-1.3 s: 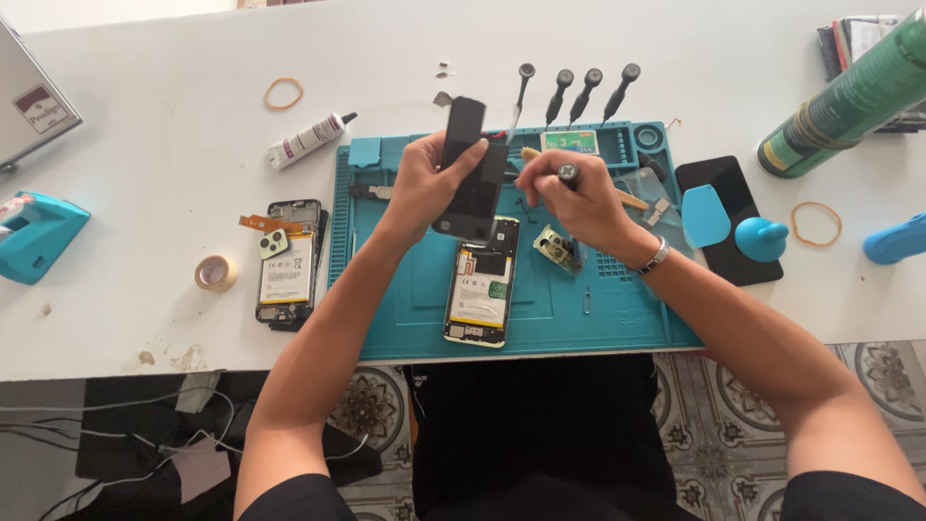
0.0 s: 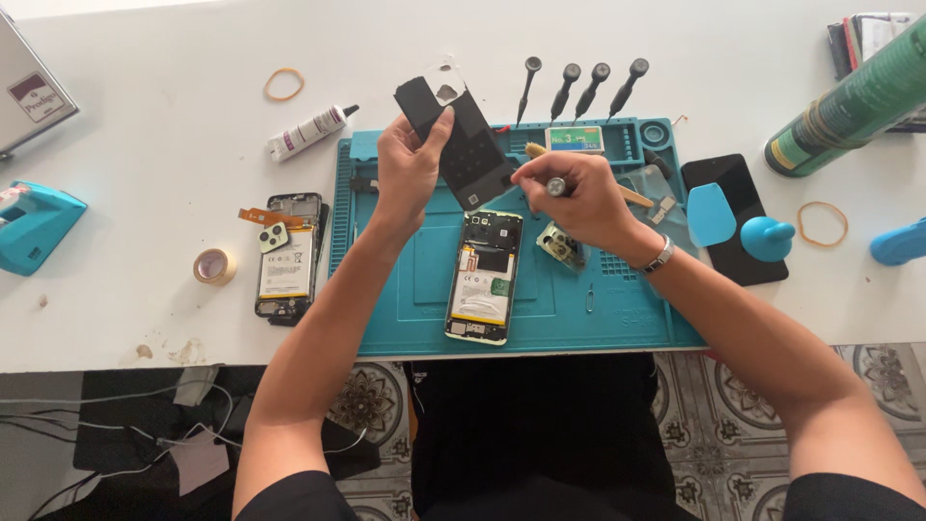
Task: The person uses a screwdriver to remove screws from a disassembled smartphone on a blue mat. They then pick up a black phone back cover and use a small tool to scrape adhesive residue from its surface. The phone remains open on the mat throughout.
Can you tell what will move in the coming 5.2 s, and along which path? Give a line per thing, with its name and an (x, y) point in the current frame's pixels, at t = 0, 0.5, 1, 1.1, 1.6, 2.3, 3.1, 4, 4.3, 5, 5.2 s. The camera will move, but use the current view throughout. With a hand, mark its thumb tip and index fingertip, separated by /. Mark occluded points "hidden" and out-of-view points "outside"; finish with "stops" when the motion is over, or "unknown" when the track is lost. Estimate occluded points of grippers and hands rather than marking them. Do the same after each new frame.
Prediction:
black phone back cover: (460, 140) (462, 138) (474, 121) (484, 115) (500, 99) (499, 74) (503, 87) (496, 77) (497, 78) (510, 86) (513, 91)
screwdriver with silver cap: (558, 190) (570, 186) (554, 177) (565, 165) (588, 164) (573, 182) (558, 191) (557, 192) (558, 189) (549, 195) (544, 194)
left hand: (447, 114)/(452, 117) (444, 114)/(447, 113) (462, 123)/(458, 111) (463, 122)/(466, 116) (438, 107)/(455, 116) (489, 147)/(490, 149) (509, 163)/(507, 169) (508, 159)/(504, 165) (506, 157)/(503, 163) (508, 162)/(506, 168) (502, 161)/(498, 164)
right hand: (525, 186)/(517, 184) (539, 181)/(531, 199) (520, 171)/(518, 174) (532, 155)/(528, 166) (572, 125)/(565, 131) (534, 160)/(536, 150) (535, 176)/(533, 167) (537, 177)/(535, 169) (533, 173)/(534, 167) (535, 187)/(529, 173) (536, 190)/(532, 178)

